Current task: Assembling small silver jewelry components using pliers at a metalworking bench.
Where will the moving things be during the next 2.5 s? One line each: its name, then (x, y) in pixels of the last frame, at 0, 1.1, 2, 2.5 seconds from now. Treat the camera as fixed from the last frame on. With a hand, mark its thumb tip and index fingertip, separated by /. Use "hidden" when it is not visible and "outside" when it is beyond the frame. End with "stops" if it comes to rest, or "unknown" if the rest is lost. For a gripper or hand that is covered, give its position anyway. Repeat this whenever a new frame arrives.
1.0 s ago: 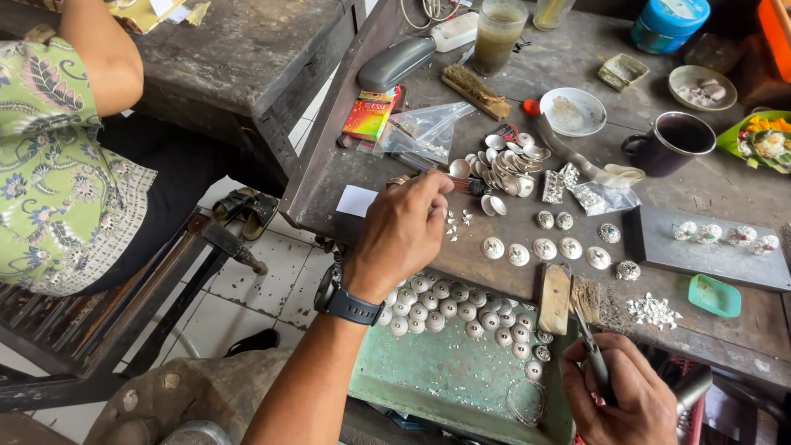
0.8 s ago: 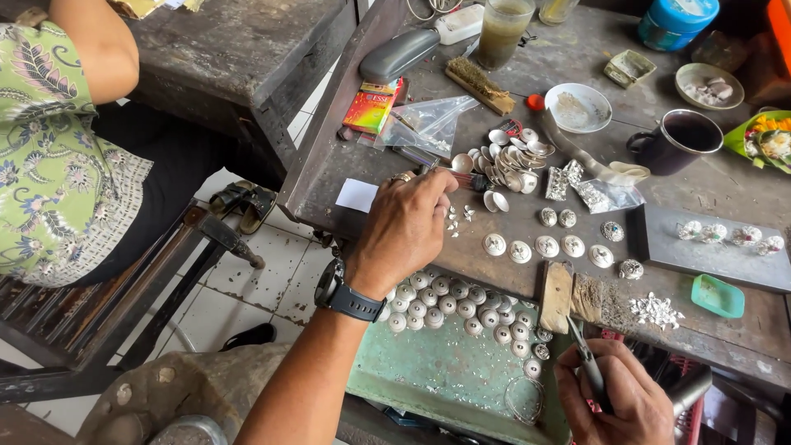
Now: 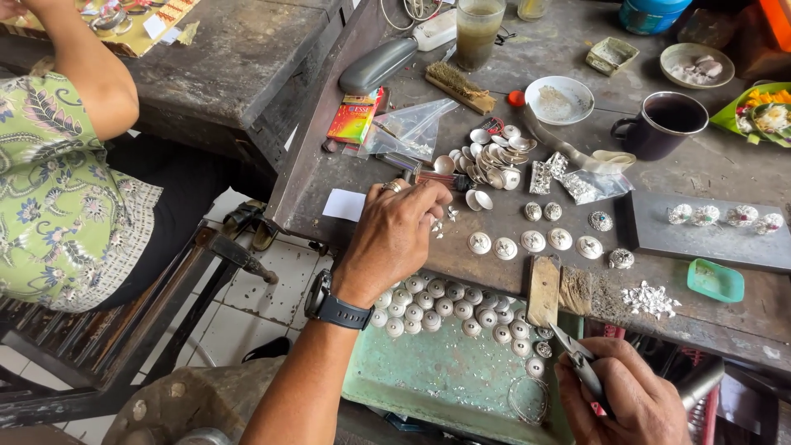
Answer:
small metal pliers: (581, 363) (569, 358) (635, 363) (642, 364)
left hand: (420, 219)/(443, 206) (420, 216)/(440, 203) (568, 323)/(566, 323) (576, 338)/(573, 337)
right hand: (561, 361)/(579, 378) (561, 357)/(580, 383) (597, 362)/(631, 392) (593, 361)/(625, 385)

